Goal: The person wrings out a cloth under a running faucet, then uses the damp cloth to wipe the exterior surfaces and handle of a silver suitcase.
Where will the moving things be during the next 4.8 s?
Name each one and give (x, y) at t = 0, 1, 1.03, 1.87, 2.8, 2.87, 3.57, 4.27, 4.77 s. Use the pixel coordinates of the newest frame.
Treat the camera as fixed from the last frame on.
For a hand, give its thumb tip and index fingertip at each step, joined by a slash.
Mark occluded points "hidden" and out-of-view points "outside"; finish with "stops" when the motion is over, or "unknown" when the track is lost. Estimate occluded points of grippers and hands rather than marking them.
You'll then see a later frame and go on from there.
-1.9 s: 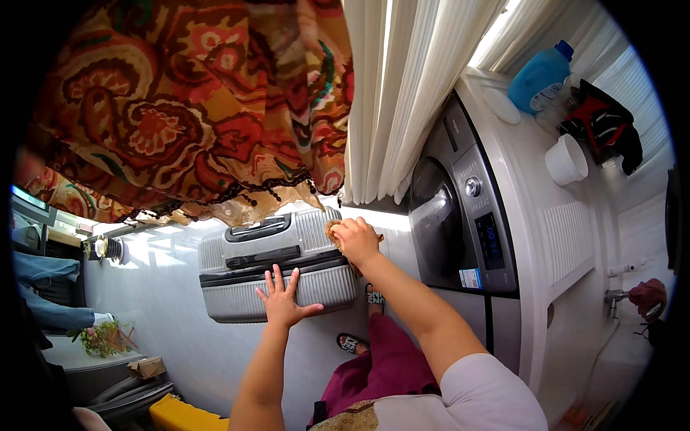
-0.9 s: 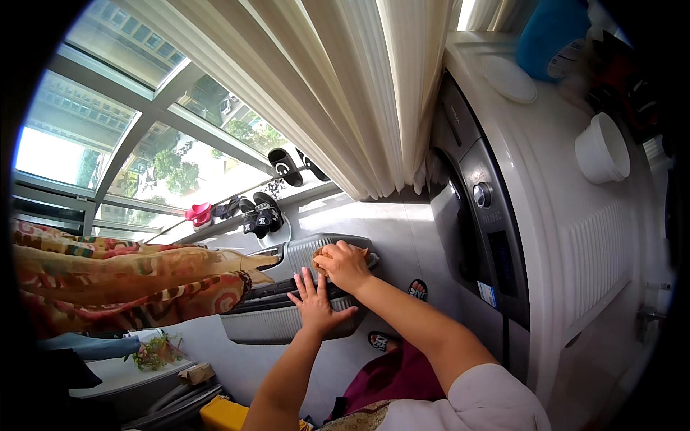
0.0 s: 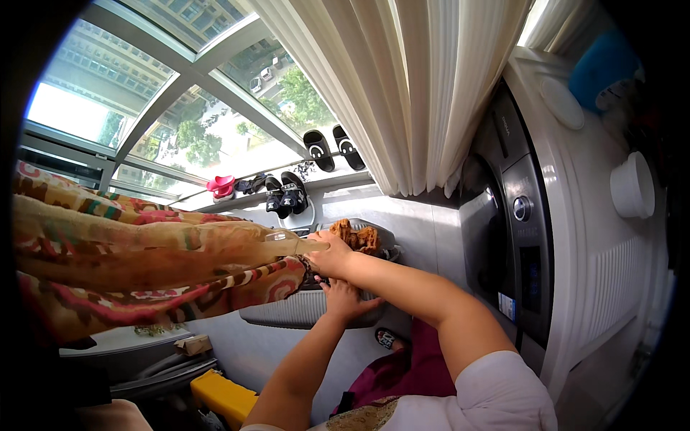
orange cloth: (354, 238) (388, 237) (387, 240) (377, 294) (376, 289) (375, 302) (377, 289) (384, 286) (387, 295)
left hand: (380, 302)/(355, 263) (362, 300)/(328, 273) (362, 301)/(328, 274) (329, 317)/(288, 290) (333, 319)/(292, 290) stops
right hand: (310, 257)/(311, 255) (353, 249)/(353, 247) (351, 256)/(351, 253) (365, 305)/(361, 303) (364, 300)/(360, 298) (362, 314)/(358, 310) (364, 305)/(363, 304) (376, 299)/(371, 296) (381, 312)/(378, 310)

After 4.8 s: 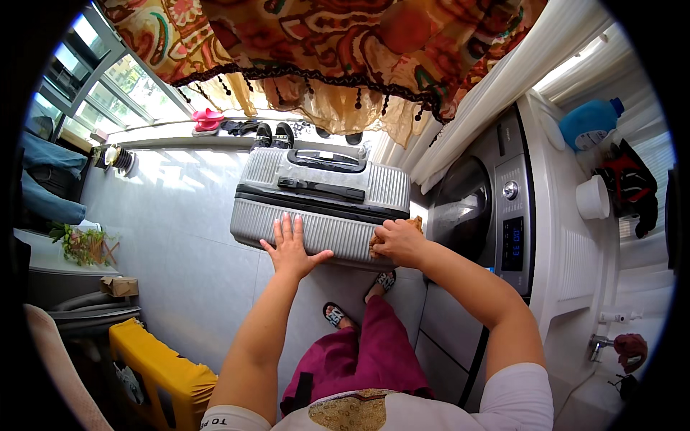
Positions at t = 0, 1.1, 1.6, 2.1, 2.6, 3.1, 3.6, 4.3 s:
orange cloth: (396, 234) (362, 237) (317, 239) (291, 221) (297, 167) (306, 167) (306, 174) (290, 168)
left hand: (331, 255)/(294, 216) (334, 260)/(298, 220) (319, 236)/(302, 216) (304, 232)/(304, 212) (295, 174)/(301, 161) (318, 178)/(324, 163) (320, 187)/(322, 179) (294, 178)/(306, 176)
right hand: (386, 250)/(382, 249) (342, 247)/(341, 241) (336, 224)/(333, 210) (328, 239)/(337, 207) stops

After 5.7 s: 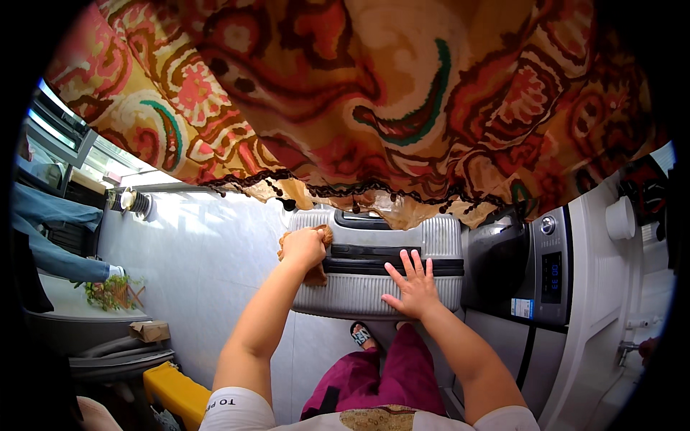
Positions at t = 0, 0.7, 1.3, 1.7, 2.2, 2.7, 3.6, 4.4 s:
orange cloth: (308, 251) (305, 271) (297, 266) (337, 264) (348, 262) (374, 274) (435, 236) (453, 240)
left hand: (319, 241)/(319, 241) (302, 235)/(300, 217) (293, 243)/(295, 228) (367, 261)/(381, 245) (389, 263)/(397, 244) (362, 266)/(372, 252) (386, 275)/(360, 246) (390, 273)/(365, 244)
right hand: (383, 297)/(388, 265) (381, 297)/(386, 265) (380, 299)/(384, 266) (378, 298)/(382, 266) (376, 295)/(381, 266) (360, 310)/(377, 265) (387, 215)/(386, 211) (420, 236)/(421, 230)

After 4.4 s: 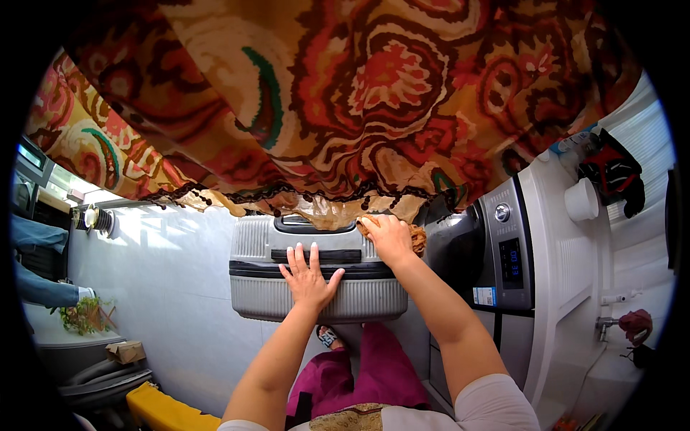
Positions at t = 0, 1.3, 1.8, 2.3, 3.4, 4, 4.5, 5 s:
orange cloth: (401, 235) (405, 243) (406, 246) (404, 254) (391, 241) (385, 244) (370, 237) (364, 244)
right hand: (367, 233)/(368, 227) (366, 222)/(369, 224) (368, 234)/(370, 235) (366, 249)/(368, 250) (347, 249)/(362, 232) (342, 251)/(359, 235) (315, 248)/(331, 235) (306, 252)/(322, 236)

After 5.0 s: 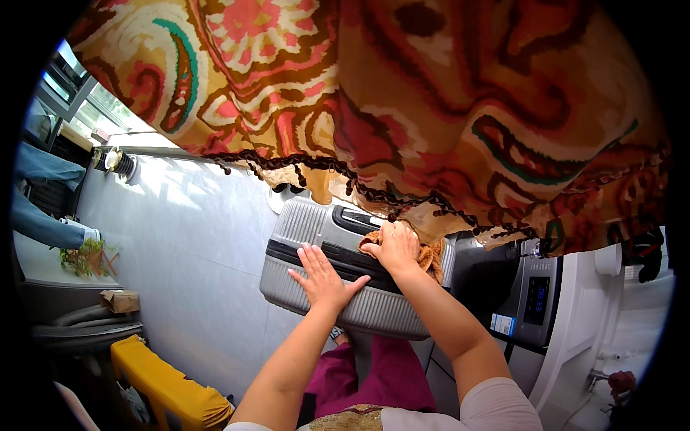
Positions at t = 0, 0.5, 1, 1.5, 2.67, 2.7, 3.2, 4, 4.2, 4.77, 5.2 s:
orange cloth: (416, 253) (403, 248) (393, 244) (410, 248) (398, 251) (396, 251) (395, 248) (435, 259) (389, 252) (417, 277) (409, 272)
right hand: (356, 248)/(376, 235) (340, 243)/(357, 228) (322, 235)/(339, 220) (340, 243)/(360, 229) (334, 245)/(340, 242) (327, 240)/(333, 237) (324, 240)/(333, 236) (399, 249)/(404, 248) (345, 237)/(349, 236) (396, 272)/(400, 264) (384, 271)/(389, 267)

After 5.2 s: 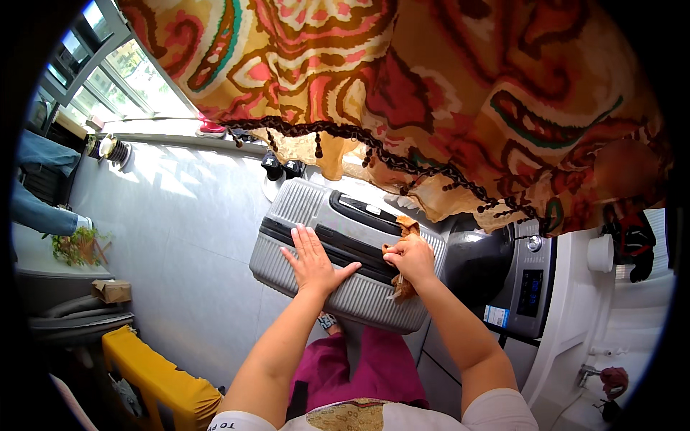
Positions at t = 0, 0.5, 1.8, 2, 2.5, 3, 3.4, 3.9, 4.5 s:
orange cloth: (405, 259) (403, 250) (386, 236) (393, 244) (394, 243) (394, 257) (399, 265) (406, 259) (405, 264)
right hand: (381, 257)/(386, 254) (371, 253)/(377, 249) (331, 233)/(339, 230) (345, 241)/(349, 238) (350, 246)/(356, 242) (352, 267)/(351, 263) (364, 270)/(364, 263) (371, 267)/(373, 266) (365, 267)/(368, 265)

